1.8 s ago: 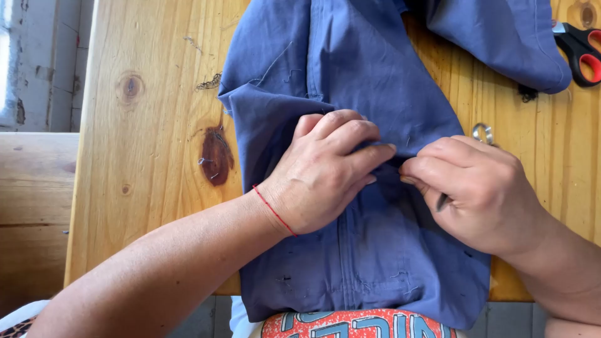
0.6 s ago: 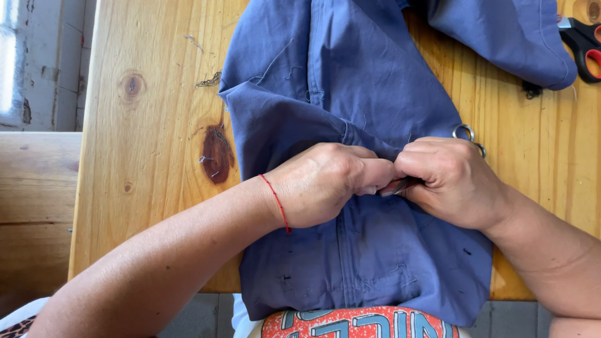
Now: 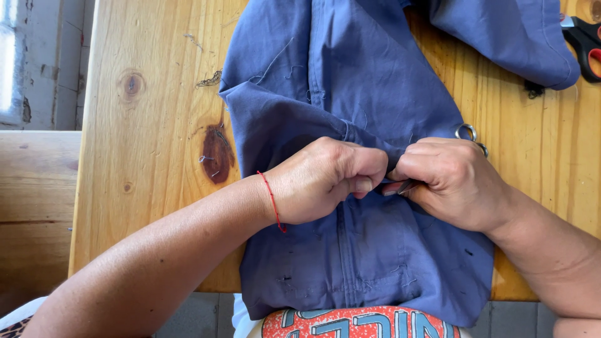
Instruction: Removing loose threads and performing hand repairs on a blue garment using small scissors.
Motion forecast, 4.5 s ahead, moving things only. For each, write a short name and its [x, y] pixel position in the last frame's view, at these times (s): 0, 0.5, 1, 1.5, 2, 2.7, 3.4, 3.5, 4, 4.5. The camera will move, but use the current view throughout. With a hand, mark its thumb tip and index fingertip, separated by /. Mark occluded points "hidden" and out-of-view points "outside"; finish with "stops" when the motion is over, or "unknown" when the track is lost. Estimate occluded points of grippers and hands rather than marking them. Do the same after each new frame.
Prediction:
small silver scissors: [439, 166] [431, 154] [451, 145] [460, 143] [447, 158] [437, 171] [482, 174] [472, 174] [452, 178] [449, 171]
left hand: [338, 183]/[359, 191] [368, 149]/[362, 158] [358, 138]/[351, 148] [358, 138]/[353, 149] [357, 140]/[351, 149] [351, 134]/[347, 141] [345, 209]/[362, 124] [341, 213]/[358, 123] [360, 175]/[353, 171] [348, 190]/[343, 171]
right hand: [390, 179]/[400, 188] [409, 165]/[411, 100] [410, 156]/[388, 147] [411, 153]/[389, 144] [405, 156]/[382, 143] [385, 179]/[375, 170] [441, 181]/[432, 188] [432, 182]/[405, 175] [401, 193]/[416, 188] [410, 185]/[411, 189]

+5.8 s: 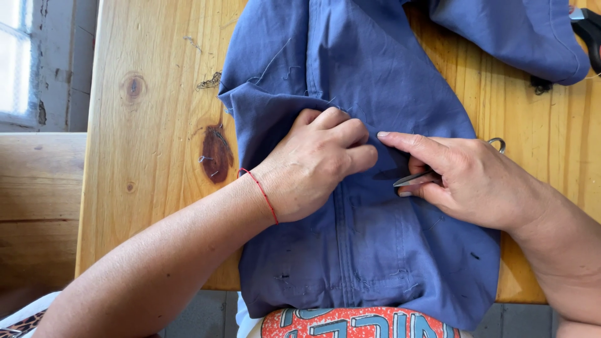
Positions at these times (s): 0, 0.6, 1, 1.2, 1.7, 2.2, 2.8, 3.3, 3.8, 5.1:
small silver scissors: [443, 167] [446, 164] [467, 134] [459, 130] [444, 136] [460, 126] [458, 125] [454, 123] [451, 121] [435, 128]
left hand: [358, 164]/[364, 162] [378, 172]/[362, 168] [347, 237]/[384, 177] [339, 243]/[383, 186] stops
right hand: [409, 190]/[382, 136] [414, 183]/[393, 138] [410, 153]/[403, 151] [398, 153]/[396, 153] [399, 159]/[391, 157] [402, 149]/[394, 152] [403, 147]/[393, 150] [398, 151]/[390, 152] [405, 143]/[397, 145] [399, 149]/[386, 154]

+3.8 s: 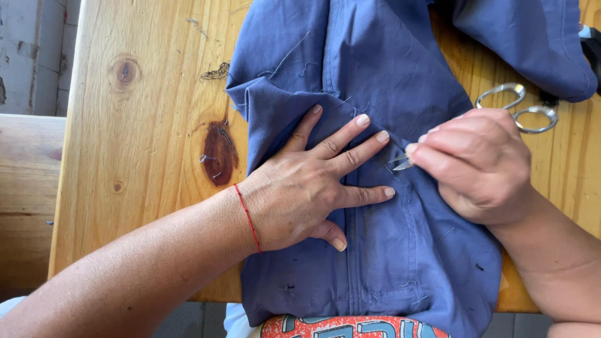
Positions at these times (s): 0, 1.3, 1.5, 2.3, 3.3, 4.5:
small silver scissors: [472, 131] [455, 138] [466, 140] [460, 145] [457, 158] [453, 155]
left hand: [345, 253]/[393, 195] [344, 252]/[392, 194] [347, 251]/[392, 192] [346, 252]/[392, 192] [376, 151]/[375, 162] [342, 138]/[353, 144]
right hand: [422, 151]/[412, 152] [415, 158]/[400, 161] [409, 167]/[398, 166] [420, 142]/[410, 147] [396, 172]/[408, 142] [393, 172]/[407, 141]

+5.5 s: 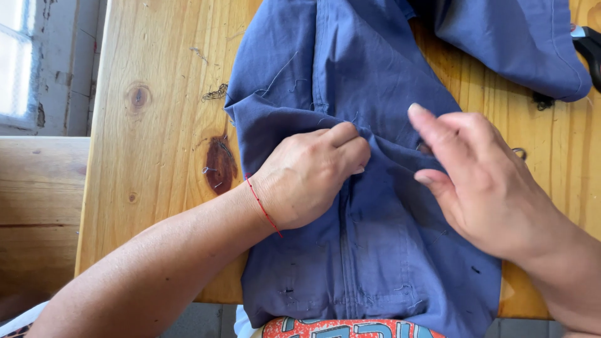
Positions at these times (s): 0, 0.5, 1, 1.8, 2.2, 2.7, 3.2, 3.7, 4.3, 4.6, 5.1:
small silver scissors: [465, 152] [450, 164] [445, 168] [442, 168] [444, 171] [443, 170] [441, 170] [442, 171] [437, 173] stops
left hand: [355, 164]/[358, 169] [360, 160]/[355, 165] [362, 163]/[358, 167] [359, 162]/[361, 167] [348, 165]/[358, 169] [361, 159]/[358, 166] [362, 161]/[361, 165] [361, 164]/[360, 166] [362, 166]/[357, 171] [365, 164]/[361, 171] [370, 166]/[355, 172]
right hand: [422, 173]/[419, 112] [394, 171]/[401, 170] [390, 172]/[398, 174] [385, 173]/[397, 177] [384, 169]/[401, 178] [385, 173]/[396, 176] [385, 171]/[396, 173] [383, 172]/[396, 174] [382, 166]/[392, 167] [383, 164]/[392, 172] [388, 165]/[397, 177]

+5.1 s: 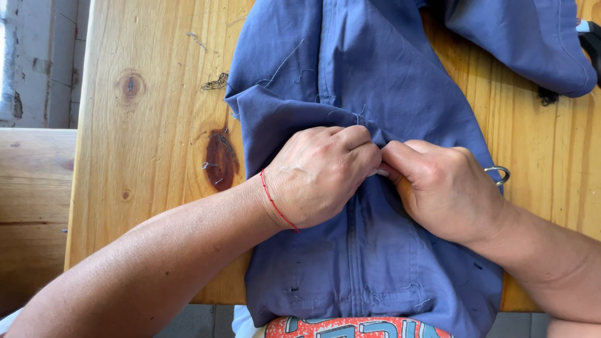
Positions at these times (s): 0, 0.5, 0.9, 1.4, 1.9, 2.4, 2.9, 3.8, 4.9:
small silver scissors: [444, 169] [443, 169] [450, 154] [447, 154] stops
left hand: [378, 162]/[362, 168] [384, 168]/[363, 170] [352, 151]/[360, 164] [338, 175]/[357, 177] [370, 164]/[354, 144] [368, 174]/[368, 181] [334, 170]/[340, 179] [357, 160]/[341, 179] [346, 178]/[340, 184]
right hand: [394, 161]/[403, 174] [394, 161]/[402, 175] [399, 151]/[412, 148] [380, 175]/[407, 149] [378, 179]/[406, 147] stops

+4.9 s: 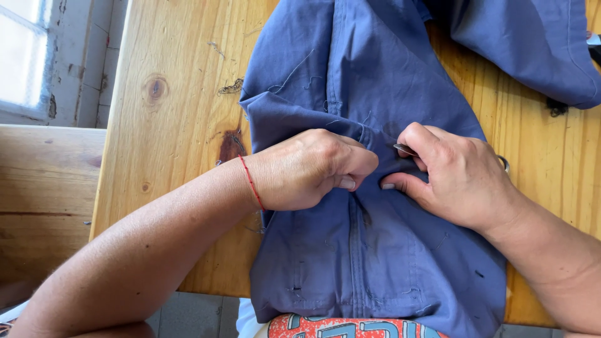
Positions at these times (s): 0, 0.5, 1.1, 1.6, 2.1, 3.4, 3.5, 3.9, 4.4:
small silver scissors: [450, 157] [449, 156] [460, 188] [487, 182] [449, 171] [431, 163] [462, 149] [445, 161] [518, 128]
left hand: [350, 179]/[343, 184] [305, 152]/[276, 149] [339, 224]/[358, 182] [325, 210]/[371, 193] [339, 254]/[383, 195] [331, 258]/[373, 202] stops
right hand: [382, 185]/[408, 150] [389, 184]/[410, 151] [422, 197]/[417, 195] [464, 179]/[459, 199] [415, 182]/[381, 172] [393, 162]/[393, 174] [417, 144]/[419, 148] [389, 165]/[387, 163] [486, 111]/[488, 110]

